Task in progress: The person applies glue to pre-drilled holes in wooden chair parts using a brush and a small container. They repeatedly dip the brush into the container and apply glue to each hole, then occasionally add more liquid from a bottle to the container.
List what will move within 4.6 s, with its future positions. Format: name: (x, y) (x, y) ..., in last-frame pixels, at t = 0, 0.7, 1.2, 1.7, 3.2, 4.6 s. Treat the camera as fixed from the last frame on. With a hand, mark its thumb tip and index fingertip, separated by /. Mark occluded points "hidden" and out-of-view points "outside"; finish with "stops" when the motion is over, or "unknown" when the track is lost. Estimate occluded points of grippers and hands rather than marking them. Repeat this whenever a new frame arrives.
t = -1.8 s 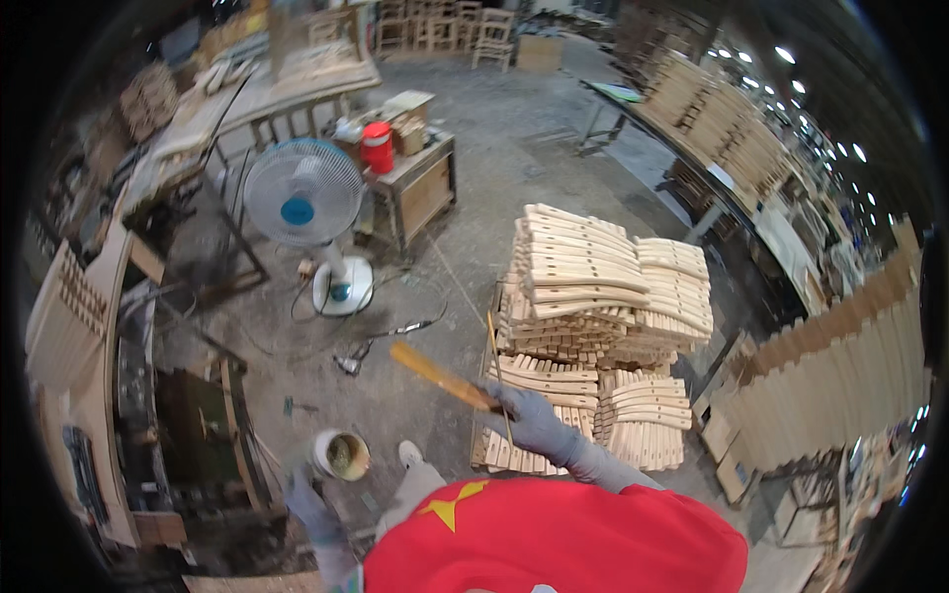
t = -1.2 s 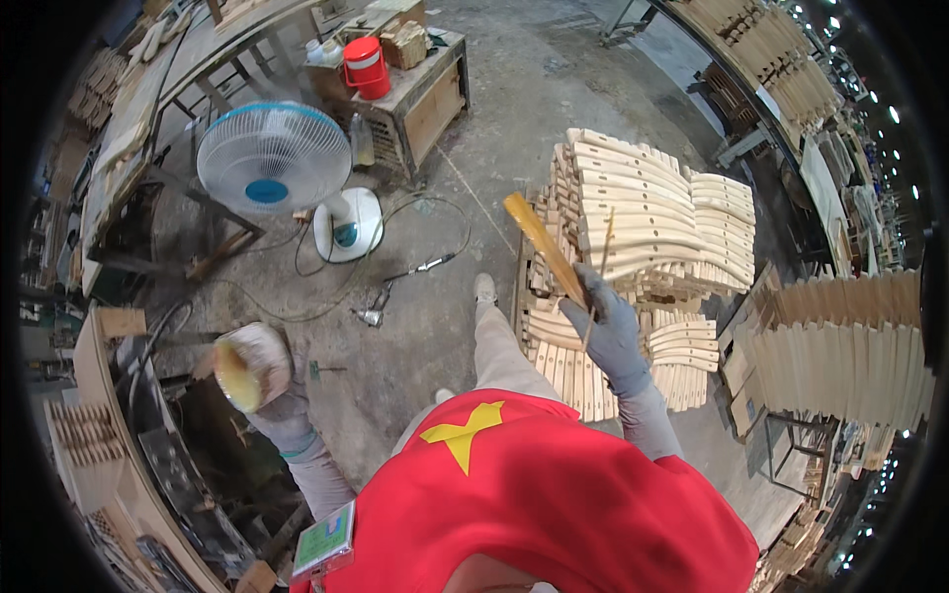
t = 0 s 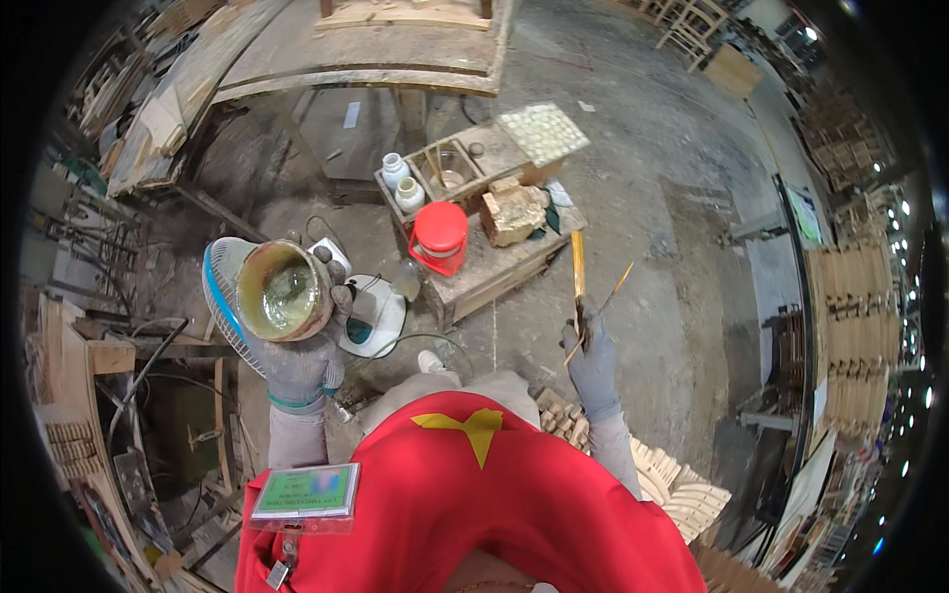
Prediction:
glue cup with flat green handle: (283, 291) (287, 351) (326, 395) (334, 410) (313, 416) (290, 244)
wooden glue applicator sticks: (580, 285) (491, 136) (489, 128) (499, 140) stops
white bottle with black lettering: (394, 169) (394, 169) (394, 169) (394, 169) (394, 169) outside
whitish bottle of amber liquid: (409, 194) (409, 194) (409, 194) (406, 193) (443, 49) hidden
left hand: (248, 291)/(291, 251) (310, 340)/(255, 323) (333, 382)/(288, 383) (337, 408)/(293, 398) (327, 398)/(277, 414) (254, 256)/(263, 218)
right hand: (567, 334)/(580, 307) (500, 155)/(493, 144) (475, 153)/(463, 146) (407, 216)/(403, 188) (444, 47)/(424, 38) (381, 2)/outside

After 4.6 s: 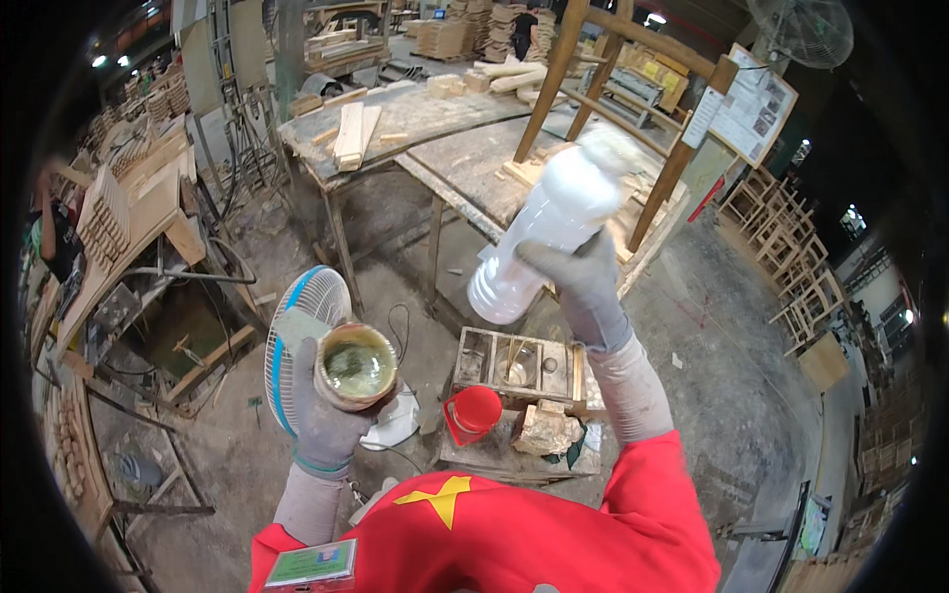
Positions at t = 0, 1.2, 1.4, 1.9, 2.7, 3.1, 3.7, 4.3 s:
glue cup with flat green handle: (356, 368) (394, 351) (394, 349) (389, 350) (396, 346) (390, 342) (381, 351) (371, 363)
white bottle with black lettering: (552, 225) (540, 270) (536, 265) (535, 274) (517, 270) (495, 261) (479, 282) (495, 301)
left hand: (329, 356)/(352, 333) (345, 305)/(393, 301) (340, 299)/(392, 296) (341, 299)/(394, 297) (344, 299)/(399, 291) (337, 299)/(392, 287) (326, 300)/(382, 296) (319, 307)/(381, 307)
right hand: (525, 250)/(553, 192) (549, 264)/(499, 253) (547, 256)/(493, 250) (547, 260)/(492, 255) (546, 249)/(476, 245) (537, 243)/(461, 235) (532, 263)/(468, 235) (536, 303)/(501, 249)

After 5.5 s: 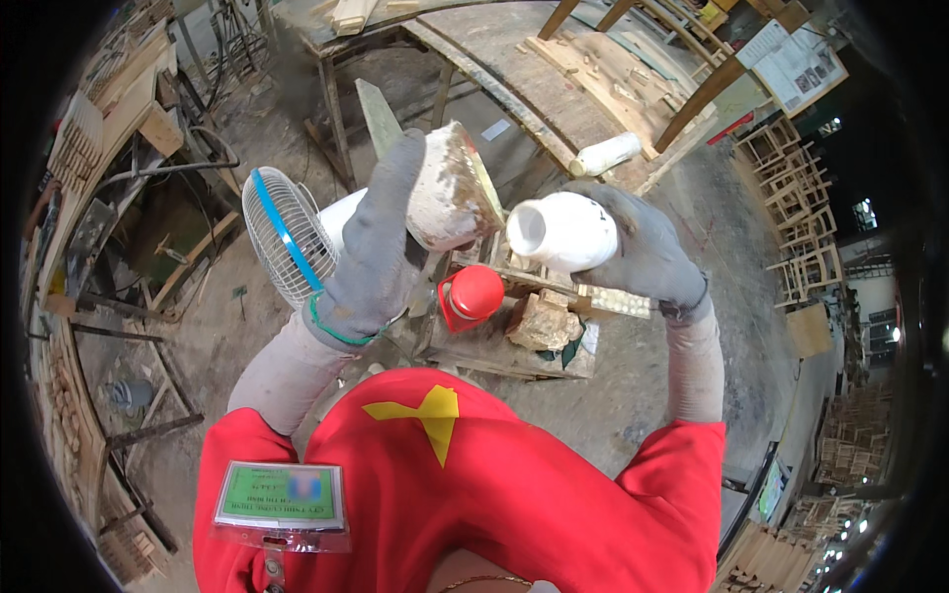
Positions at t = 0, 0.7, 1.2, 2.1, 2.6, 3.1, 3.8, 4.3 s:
glue cup with flat green handle: (452, 188) (234, 290) (243, 277) (326, 208) (349, 184) (345, 183) (344, 186) (349, 213)
white bottle with black lettering: (566, 231) (483, 217) (478, 227) stops
whitish bottle of amber liquid: (607, 154) (607, 154) (607, 154) (600, 91) outside hidden outside outside
left hand: (393, 150)/(453, 143) (254, 302)/(215, 263) (298, 285)/(222, 244) (382, 248)/(308, 168) (387, 203)/(367, 147) (382, 211)/(367, 141) (350, 208)/(361, 142) (303, 172)/(351, 151)
right hand: (577, 271)/(573, 187) (475, 234)/(494, 200) (573, 173)/(577, 140) (608, 104)/(595, 76) outside unknown

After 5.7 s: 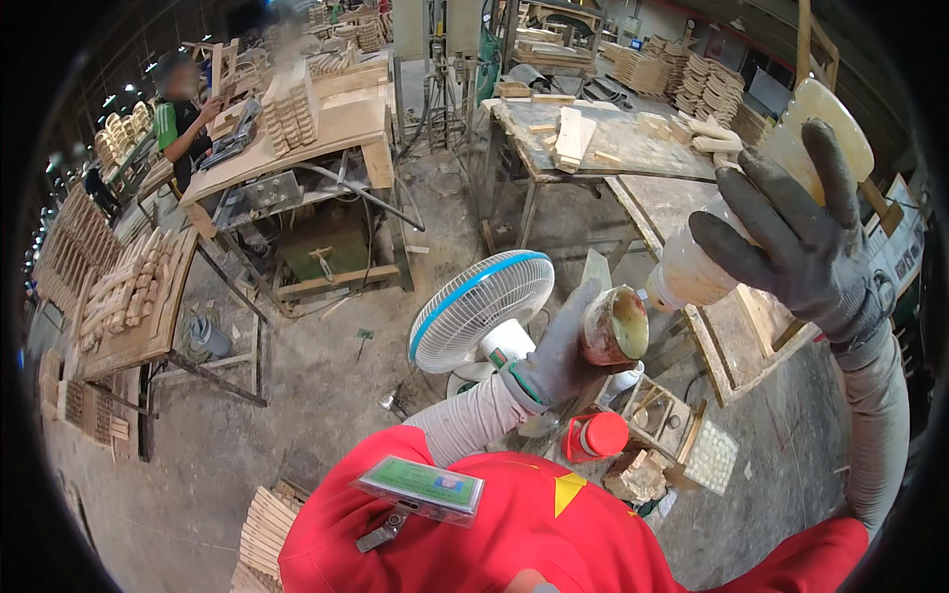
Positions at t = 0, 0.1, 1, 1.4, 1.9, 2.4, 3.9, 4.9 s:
glue cup with flat green handle: (615, 326) (616, 326) (617, 332) (614, 335) (609, 334) (604, 337) (622, 360) (648, 362)
whitish bottle of amber liquid: (753, 205) (753, 205) (747, 245) (761, 221) (751, 214) (740, 252) (743, 351) (723, 384)
left hand: (592, 284)/(636, 299) (594, 286)/(636, 298) (604, 301)/(639, 299) (586, 287)/(629, 300) (585, 283)/(628, 300) (577, 288)/(623, 296) (594, 308)/(639, 323) (629, 321)/(665, 331)
right hand: (744, 229)/(715, 218) (745, 230)/(716, 217) (740, 188)/(725, 217) (755, 247)/(728, 229) (753, 235)/(721, 213) (768, 232)/(741, 205) (762, 368)/(763, 314) (741, 404)/(746, 350)

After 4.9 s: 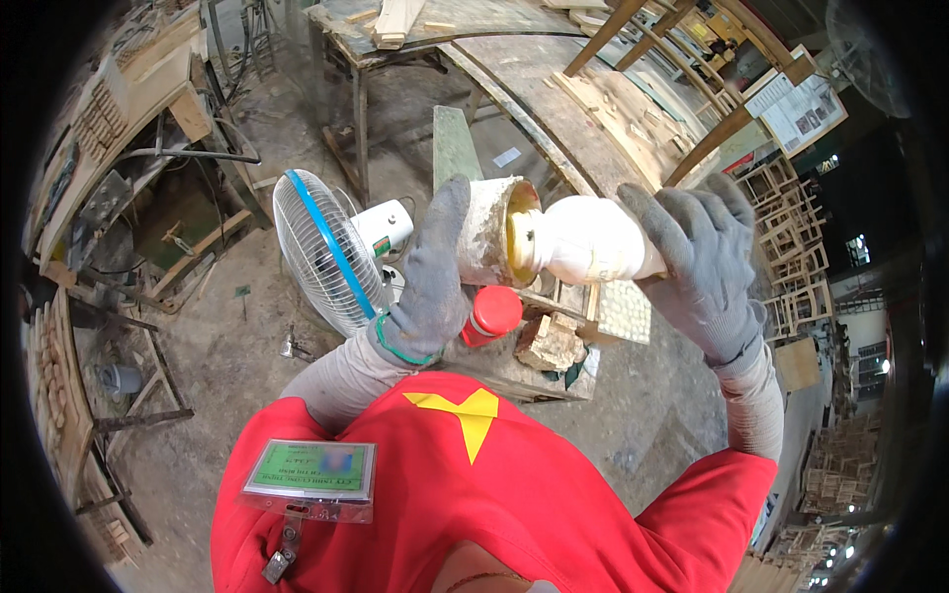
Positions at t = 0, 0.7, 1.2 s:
glue cup with flat green handle: (497, 231) (499, 248) (472, 294)
whitish bottle of amber liquid: (611, 240) (623, 243) (547, 233)
left hand: (452, 185)/(512, 187) (454, 212)/(502, 203) (427, 277)/(454, 257)
right hand: (643, 261)/(634, 193) (615, 286)/(602, 225) (539, 256)/(540, 222)

